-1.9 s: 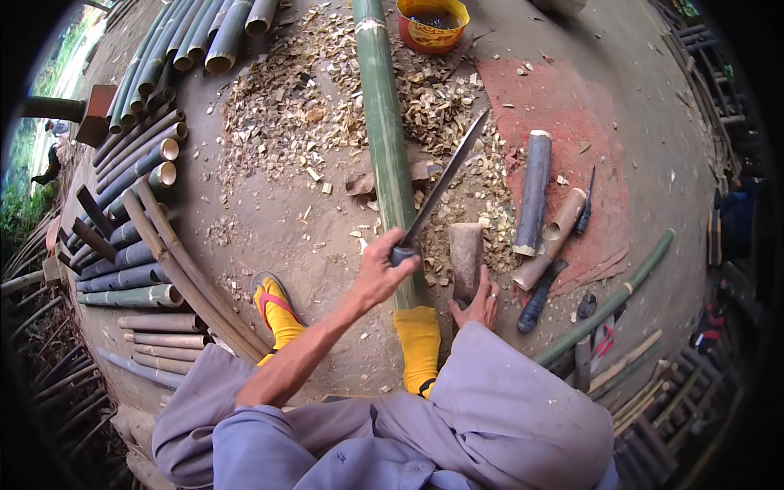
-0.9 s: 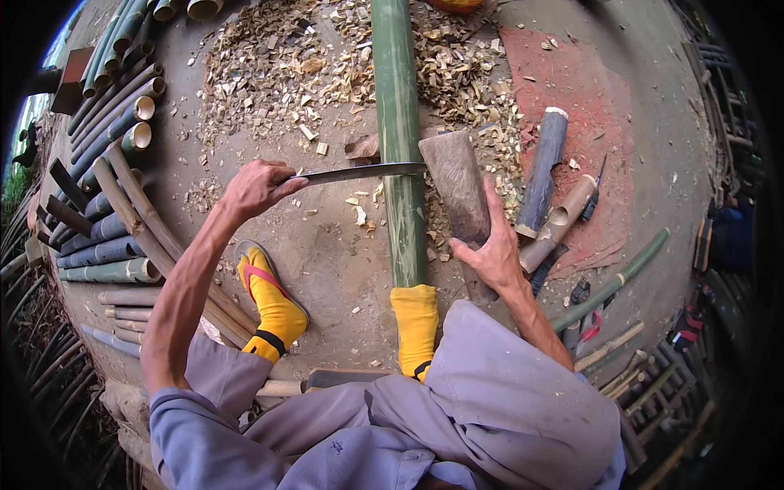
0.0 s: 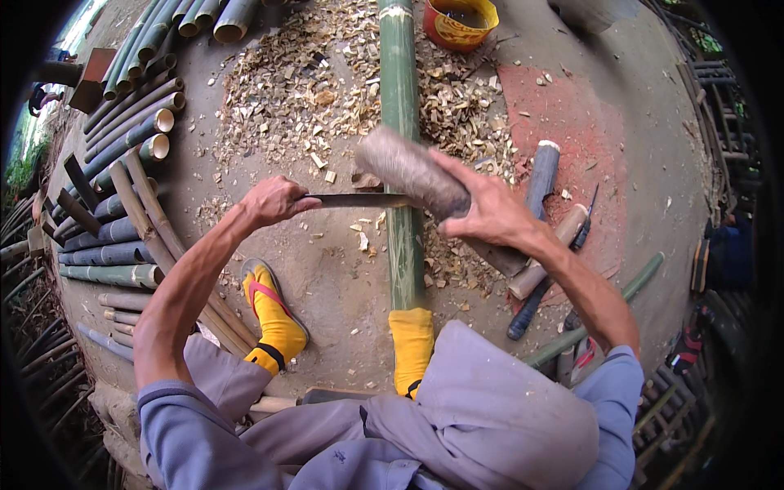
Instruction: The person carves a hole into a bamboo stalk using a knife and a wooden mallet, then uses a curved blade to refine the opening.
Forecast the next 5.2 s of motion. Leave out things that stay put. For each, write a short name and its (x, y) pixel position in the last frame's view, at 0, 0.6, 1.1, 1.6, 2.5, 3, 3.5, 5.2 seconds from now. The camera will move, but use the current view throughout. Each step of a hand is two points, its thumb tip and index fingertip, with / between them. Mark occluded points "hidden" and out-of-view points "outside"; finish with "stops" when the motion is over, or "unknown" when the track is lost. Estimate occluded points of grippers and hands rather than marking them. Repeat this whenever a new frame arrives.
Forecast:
wooden mallet: (431, 190) (433, 164) (469, 204) (460, 232) (460, 232) (460, 232) (457, 234) (479, 257)
yellow and red bucket: (459, 21) (459, 21) (459, 21) (457, 20) (477, 75) (481, 102) stops
left hand: (315, 199)/(296, 200) (317, 210)/(296, 211) (319, 206)/(298, 209) (317, 214)/(299, 215) (315, 212)/(295, 214) (300, 230)/(294, 213) (295, 227)/(291, 216) (296, 223)/(295, 209)
right hand: (447, 229)/(433, 154) (444, 217)/(460, 124) (463, 247)/(489, 188) (476, 49)/(480, 23) (484, 117)/(486, 112) (469, 236)/(486, 205) (457, 276)/(487, 238) (458, 299)/(496, 260)

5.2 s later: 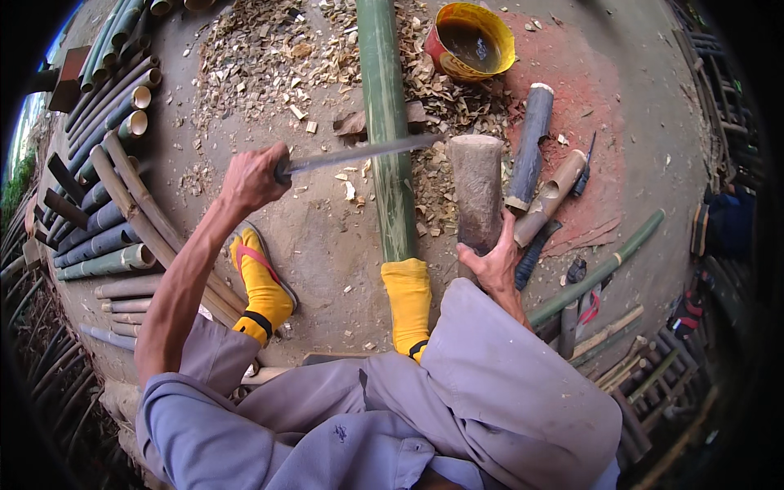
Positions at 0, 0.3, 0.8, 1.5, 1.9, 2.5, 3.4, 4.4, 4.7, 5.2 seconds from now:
long straight knife: (349, 156) (335, 198) (331, 197) (328, 199) (331, 192) (334, 191) (328, 186) (329, 189) (331, 190) (336, 222)
wooden mallet: (478, 198) (448, 213) (445, 212) (442, 211) (427, 208) (389, 353) (404, 208) (457, 236) stops
left hand: (281, 176)/(278, 161) (273, 207)/(270, 196) (272, 204)/(270, 193) (271, 204)/(267, 195) (269, 193)/(267, 187) (270, 192)/(270, 187) (274, 184)/(275, 179) (273, 189)/(274, 177) (274, 189)/(273, 179) (268, 240)/(271, 212)
right hand: (457, 246)/(496, 204) (440, 259)/(476, 212) (442, 258)/(476, 208) (445, 257)/(474, 205) (464, 237)/(425, 197) (426, 297)/(393, 295) (445, 232)/(422, 184) (450, 281)/(483, 242) (448, 280)/(482, 244) (452, 276)/(483, 238)

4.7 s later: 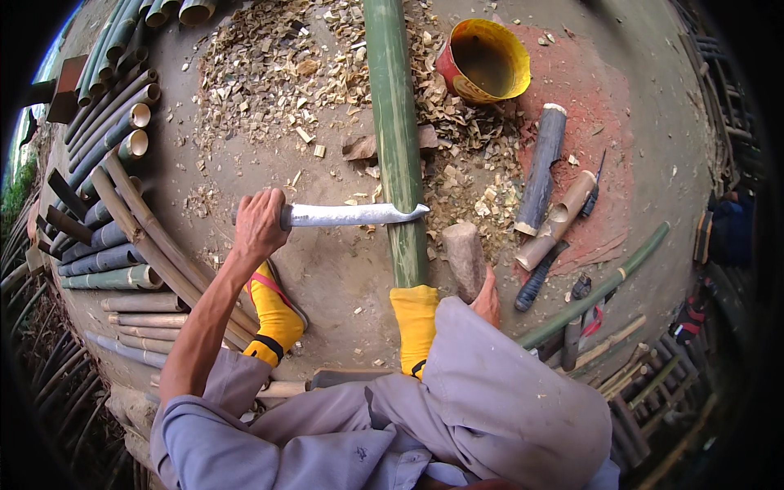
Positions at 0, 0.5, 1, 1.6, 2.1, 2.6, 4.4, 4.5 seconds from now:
long straight knife: (339, 214) (347, 252) (339, 170) (335, 178) (332, 180) (335, 181) (343, 226) (343, 225)
wooden mallet: (466, 260) (468, 255) (490, 222) (501, 181) (490, 85) (511, 94) (489, 241) (489, 241)
left hand: (282, 214)/(281, 205) (278, 269)/(281, 243) (275, 193)/(269, 184) (268, 196)/(263, 189) (267, 197)/(265, 190) (269, 199)/(266, 193) (281, 227)/(276, 221) (279, 227)/(275, 219)
right hand: (455, 300)/(490, 265) (459, 297)/(490, 258) (473, 259)/(517, 204) (483, 245)/(541, 167) (462, 128)/(499, 16) (519, 35)/outside (477, 285)/(502, 253) (477, 286)/(503, 251)

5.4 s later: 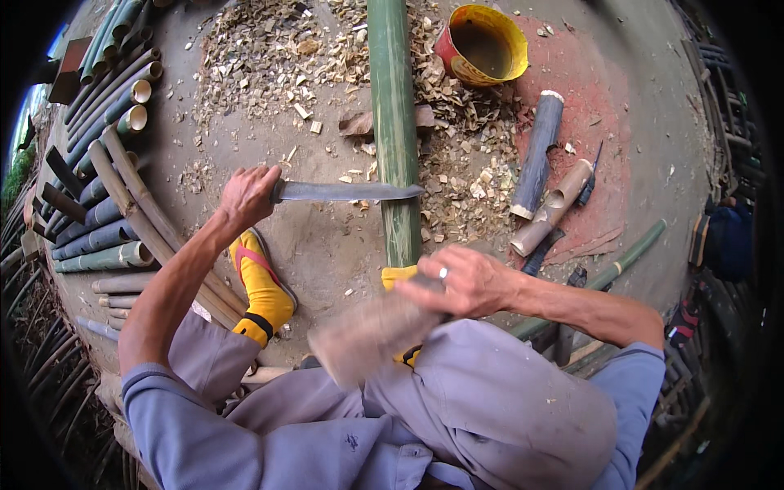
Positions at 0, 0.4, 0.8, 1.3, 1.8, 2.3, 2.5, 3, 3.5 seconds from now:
long straight knife: (337, 191) (339, 188) (327, 179) (342, 167) (333, 164) (335, 194) (338, 192) (343, 186) (405, 91)
wooden mallet: (382, 328) (408, 325) (417, 203) (502, 163) (482, 181) (501, 196) (483, 201) (406, 279) (469, 200)
left hand: (267, 190)/(271, 180) (270, 186)/(274, 176) (267, 198)/(267, 188) (274, 189)/(269, 180) (270, 185)/(262, 178) (270, 192)/(268, 184) (270, 190)/(275, 180) (270, 186)/(278, 174) (424, 189)/(415, 177)
right hand: (437, 293)/(409, 270) (436, 272)/(412, 235) (449, 233)/(438, 173) (496, 204)/(531, 141) (483, 223)/(514, 150) (486, 230)/(525, 173) (468, 252)/(512, 194) (432, 260)/(419, 227) (445, 260)/(483, 201)

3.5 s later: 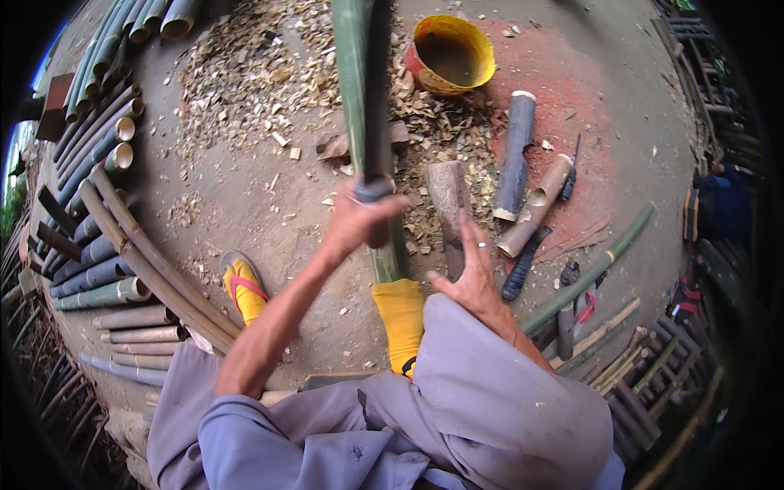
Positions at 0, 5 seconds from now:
long straight knife: (377, 110) (542, 94)
left hand: (404, 205)/(395, 193) (336, 242)/(338, 242)
right hand: (434, 272)/(465, 210) (480, 290)/(487, 282)

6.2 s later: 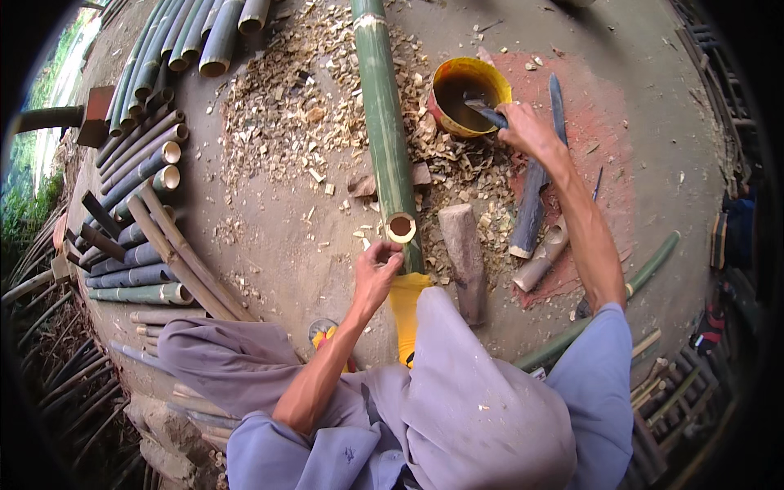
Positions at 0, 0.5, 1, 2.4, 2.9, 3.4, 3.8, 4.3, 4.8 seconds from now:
curved blade with dark wrapped handle: (492, 116) (454, 275) (433, 274) (419, 280) (448, 178) (423, 189) (338, 262) (364, 305) (347, 296)
left hand: (399, 256)/(399, 250) (430, 247)/(454, 249) (422, 248)/(440, 261) (414, 260)/(419, 277) (397, 219)/(417, 208) (419, 249)/(407, 230) (314, 270)/(317, 248) (363, 321)/(355, 304) (335, 308)/(329, 294)
right hand: (506, 129)/(499, 110) (462, 286)/(439, 247) (463, 281)/(431, 254) (412, 291)/(416, 269) (426, 224)/(422, 215) (434, 219)/(443, 171) (351, 273)/(343, 244) (373, 292)/(357, 288) (367, 295)/(350, 281)

